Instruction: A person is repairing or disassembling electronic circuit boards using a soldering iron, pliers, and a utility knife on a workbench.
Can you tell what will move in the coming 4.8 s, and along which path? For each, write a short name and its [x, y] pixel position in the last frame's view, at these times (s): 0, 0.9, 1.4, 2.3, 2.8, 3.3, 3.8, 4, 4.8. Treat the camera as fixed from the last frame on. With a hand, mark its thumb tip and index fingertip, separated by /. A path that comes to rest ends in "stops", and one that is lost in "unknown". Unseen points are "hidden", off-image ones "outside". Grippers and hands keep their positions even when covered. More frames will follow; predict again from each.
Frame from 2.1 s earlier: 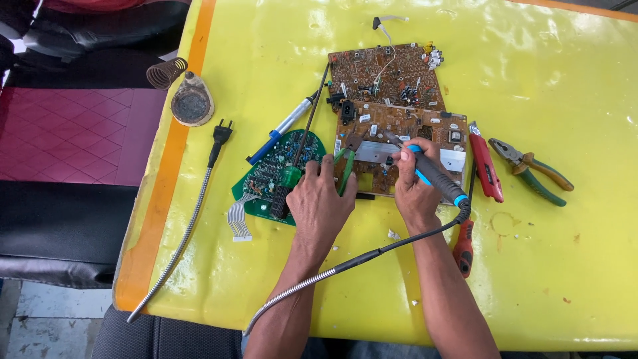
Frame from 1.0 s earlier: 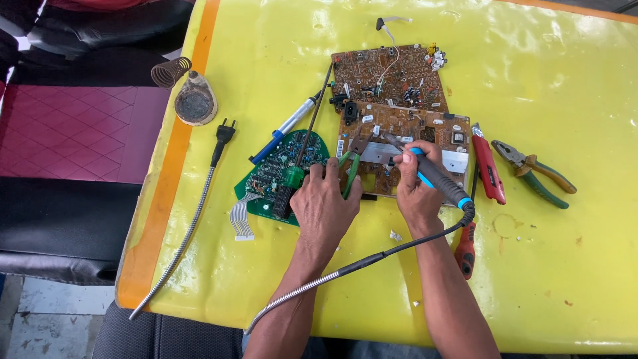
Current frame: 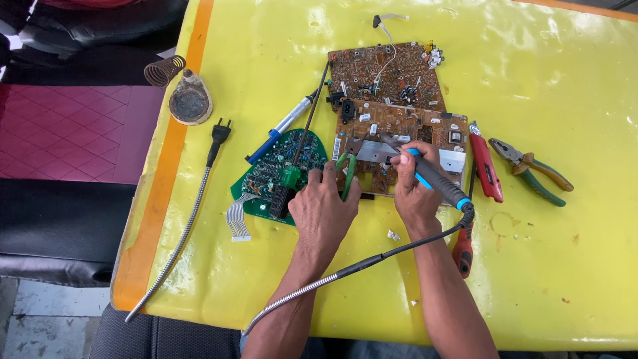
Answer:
blue and grey soldering iron: [434, 177] [436, 175] [435, 172] [436, 173] [437, 172] [443, 167] [436, 157] [440, 158] [434, 163]
green-handled circlip pliers: [347, 163] [347, 162] [348, 163] [348, 160] [347, 159] [349, 154] [350, 149] [357, 146] [347, 152]
left hand: [354, 179]/[330, 165] [354, 181]/[332, 167] [354, 182]/[332, 166] [355, 178]/[332, 163] [354, 176]/[332, 162] [355, 171]/[331, 155] [357, 168]/[331, 153] [364, 164]/[338, 148] [350, 170]/[329, 153]
right hand: [410, 154]/[406, 149] [409, 151]/[409, 148] [411, 150]/[408, 147] [410, 149]/[408, 146] [414, 147]/[413, 144] [428, 142]/[429, 132] [416, 133]/[413, 125] [422, 132]/[417, 121] [415, 138]/[406, 136]

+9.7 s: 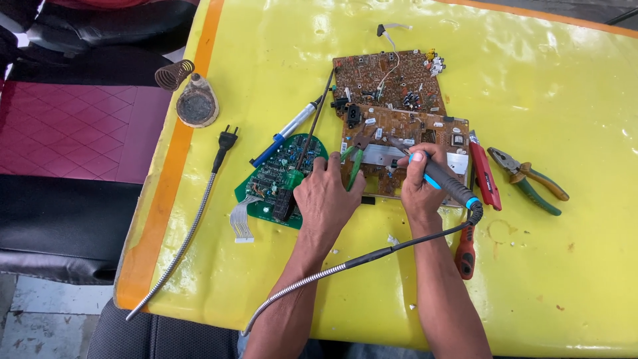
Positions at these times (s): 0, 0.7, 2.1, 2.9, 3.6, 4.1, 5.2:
blue and grey soldering iron: [442, 177] [444, 177] [400, 172] [164, 113] [166, 99] [160, 100] [160, 100]
green-handled circlip pliers: [354, 158] [357, 157] [248, 133] [240, 135] stops
red-handled screwdriver: [467, 239] [467, 239] [467, 239] [467, 239] [467, 239] [467, 239] [502, 204]
left hand: [360, 176]/[336, 158] [363, 175]/[337, 159] [266, 153]/[231, 135] [326, 214]/[271, 187] [325, 218]/[272, 189] [362, 202]/[342, 169] [367, 179]/[344, 161]
right hand: [420, 152]/[412, 152] [423, 151]/[414, 150] [380, 152]/[389, 139] [136, 109]/[134, 98] [155, 97]/[149, 63] [331, 128]/[351, 93] [483, 217]/[486, 197]

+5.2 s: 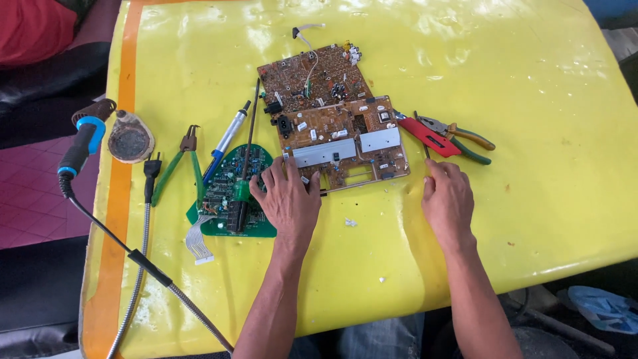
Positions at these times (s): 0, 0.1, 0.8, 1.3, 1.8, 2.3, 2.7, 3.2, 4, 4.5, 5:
red utility knife: [427, 136] [427, 136] [428, 134] [442, 113] [414, 111] [409, 111] [408, 119] [419, 137] [422, 119] [431, 110] [434, 115]
red-handled screwdriver: [431, 165] [432, 159] [464, 145] stops
left hand: [316, 173]/[290, 162] [315, 172]/[290, 162] [315, 172]/[292, 161] [315, 173]/[290, 160] [312, 171]/[289, 158] [313, 173]/[303, 142] [363, 165]/[343, 135] [363, 159]/[354, 140] stops
right hand: [429, 181]/[427, 163] [431, 174]/[428, 156] [437, 147]/[443, 140] [447, 126]/[441, 117] [409, 126]/[409, 113] [411, 114]/[408, 110] [413, 124]/[409, 122] [419, 127]/[417, 116] [408, 107]/[404, 106] [417, 101]/[411, 98] [412, 112]/[409, 105]

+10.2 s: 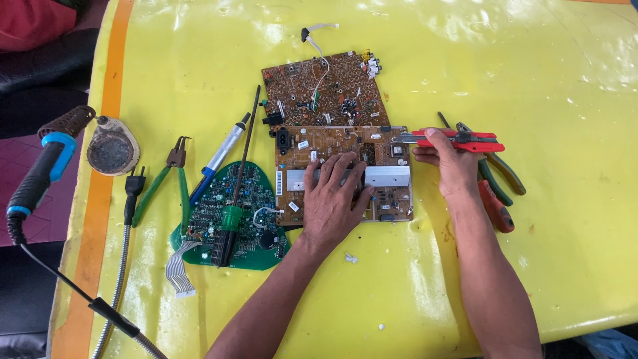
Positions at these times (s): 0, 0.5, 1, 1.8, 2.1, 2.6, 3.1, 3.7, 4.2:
red utility knife: [452, 141] [457, 142] [454, 142] [449, 140] [457, 141] [449, 143] [439, 136] [438, 146] [433, 146]
right hand: [428, 133]/[429, 134] [432, 134]/[432, 132] [430, 133]/[429, 131] [424, 130]/[428, 136] [432, 130]/[433, 128] [427, 135]/[425, 132] [416, 126]/[415, 122] [411, 134]/[413, 125] [403, 140]/[402, 136]

